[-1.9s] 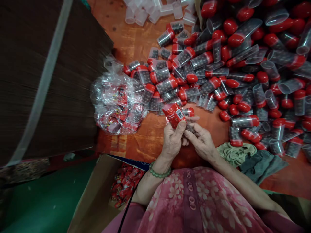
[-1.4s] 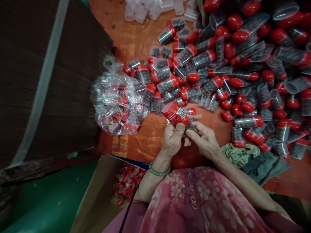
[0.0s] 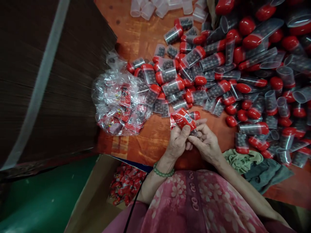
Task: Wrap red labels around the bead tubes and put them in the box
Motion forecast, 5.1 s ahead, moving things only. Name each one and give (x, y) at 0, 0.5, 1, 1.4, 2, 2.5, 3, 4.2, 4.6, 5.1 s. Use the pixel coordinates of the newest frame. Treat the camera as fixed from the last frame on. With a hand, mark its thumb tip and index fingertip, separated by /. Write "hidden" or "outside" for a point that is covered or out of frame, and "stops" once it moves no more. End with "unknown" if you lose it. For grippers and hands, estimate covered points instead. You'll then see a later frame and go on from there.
red-capped bead tube: (190, 127) (184, 129) (184, 128) (186, 128) (183, 126) (183, 131) (186, 133) (188, 141) (187, 132) (182, 132)
red label sleeve: (184, 120) (175, 124) (173, 123) (176, 123) (177, 122) (175, 128) (177, 129) (188, 139) (182, 127) (177, 125)
left hand: (188, 125)/(197, 124) (193, 128)/(195, 130) (182, 123)/(182, 123) (183, 126)/(187, 124) (184, 118)/(189, 122) (192, 132)/(194, 133) (189, 132)/(193, 134) (193, 150)/(201, 139) (183, 134)/(193, 131) (177, 128)/(188, 122)
right hand: (188, 136)/(193, 135) (185, 138)/(186, 137) (184, 137)/(183, 132) (187, 136)/(184, 134) (186, 134)/(185, 138) (186, 138)/(185, 145) (187, 140)/(187, 147) (187, 148)/(184, 148) (186, 146)/(185, 139) (186, 143)/(184, 130)

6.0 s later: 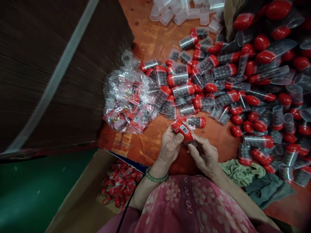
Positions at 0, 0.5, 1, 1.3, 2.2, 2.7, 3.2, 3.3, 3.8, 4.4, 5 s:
red-capped bead tube: (186, 135) (189, 134) (188, 130) (187, 130) (183, 129) (189, 136) (189, 139) (189, 138) (188, 139) (190, 138) (193, 142)
red label sleeve: (183, 131) (185, 130) (185, 124) (185, 123) (181, 125) (186, 135) (186, 137) (185, 136) (184, 138) (188, 137) (193, 142)
left hand: (185, 134)/(184, 128) (189, 133)/(193, 134) (187, 127)/(193, 125) (185, 123)/(193, 127) (188, 129)/(190, 125) (195, 141)/(202, 134) (200, 144)/(194, 137) (199, 143)/(194, 136) (190, 146)/(195, 131) (193, 142)/(204, 140) (200, 148)/(204, 149)
right hand: (190, 147)/(190, 135) (194, 145)/(198, 134) (191, 147)/(202, 130) (189, 146)/(192, 131) (190, 141)/(189, 132) (196, 148)/(193, 142) (193, 149)/(193, 143) (193, 150)/(195, 141) (194, 150)/(196, 145) (194, 152)/(200, 147) (197, 154)/(203, 150)

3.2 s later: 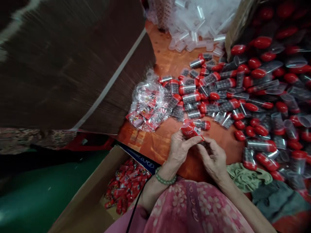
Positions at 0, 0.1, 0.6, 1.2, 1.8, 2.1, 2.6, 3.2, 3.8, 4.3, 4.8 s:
red-capped bead tube: (193, 135) (193, 134) (193, 135) (194, 134) (197, 138) (187, 140) (101, 198) hidden hidden hidden hidden
red label sleeve: (191, 132) (190, 132) (190, 133) (193, 133) (197, 138) (187, 140) (102, 197) hidden hidden hidden hidden
red-capped bead tube: (202, 125) (202, 125) (202, 125) (202, 125) (202, 125) (202, 125) (202, 125) (202, 125) (202, 124) (209, 125) (216, 140)
light green cloth: (248, 177) (248, 177) (248, 177) (248, 177) (248, 177) (248, 177) (221, 172) (238, 180) (227, 174) stops
left hand: (202, 136)/(198, 133) (202, 136)/(198, 132) (194, 137)/(199, 129) (196, 134)/(206, 135) (202, 138)/(206, 143) (191, 141)/(198, 144) (108, 194)/(99, 194) (232, 173)/(232, 176) (192, 144)/(194, 133) (187, 142)/(187, 140) (186, 141)/(187, 142)
right hand: (197, 145)/(197, 140) (197, 145)/(199, 138) (198, 144)/(199, 140) (198, 145)/(203, 142) (200, 150)/(207, 148) (191, 155)/(195, 150) (227, 173)/(224, 159) (239, 171)/(238, 175) (206, 133)/(196, 125) (207, 131)/(196, 123) (218, 144)/(213, 138)

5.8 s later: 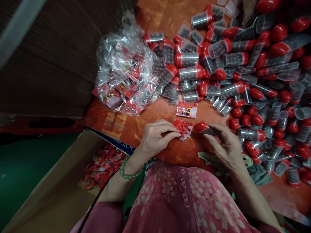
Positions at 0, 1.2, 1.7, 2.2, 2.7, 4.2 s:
red-capped bead tube: (205, 129) (194, 144) (194, 145) (191, 146) (189, 139) (177, 123)
red label sleeve: (183, 129) (183, 142) (179, 144) (177, 146) (168, 136) (161, 110)
left hand: (181, 133)/(179, 134) (187, 146)/(186, 143) (186, 148)/(188, 144) (184, 148)/(185, 147) (161, 145)/(173, 118) (174, 118)/(177, 117)
right hand: (205, 136)/(204, 127) (198, 149)/(187, 144) (196, 148)/(186, 144) (192, 149)/(181, 143) (188, 143)/(182, 134) (175, 129)/(174, 128)

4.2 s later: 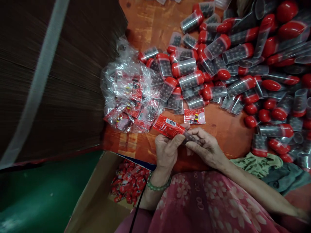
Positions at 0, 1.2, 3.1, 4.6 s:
red label sleeve: hidden hidden (194, 135) (188, 134)
left hand: (184, 134)/(186, 129) (174, 134)/(176, 129) (125, 189)/(101, 191) (189, 140)/(191, 143)
right hand: (187, 143)/(185, 139) (183, 143)/(187, 134) (202, 146)/(199, 138) (211, 114)/(209, 95)

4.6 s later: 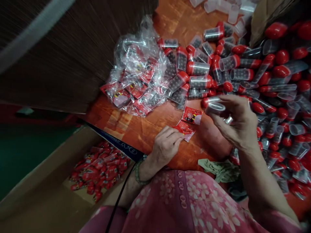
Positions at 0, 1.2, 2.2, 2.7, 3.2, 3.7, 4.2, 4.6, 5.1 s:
red-capped bead tube: (217, 109) (188, 146) (187, 134) (184, 136) (184, 134) (183, 131) (182, 131) (181, 131) (180, 140)
red label sleeve: (183, 129) (170, 149) (167, 132) (168, 126) (170, 122) (170, 118) (172, 122) (176, 125) (176, 137)
left hand: (182, 135)/(183, 139) (181, 152)/(182, 149) (176, 137)/(177, 137) (172, 130)/(173, 128) (176, 129)/(178, 122) (183, 127)/(186, 128) (180, 128)/(185, 125) (184, 132)/(189, 131) (183, 147)/(190, 145)
right hand: (211, 115)/(216, 98) (192, 150)/(186, 142) (190, 136)/(191, 131) (181, 142)/(181, 138) (182, 140)/(182, 136) (180, 138)/(180, 136) (176, 140)/(176, 135) (182, 140)/(181, 137) (182, 151)/(184, 150)

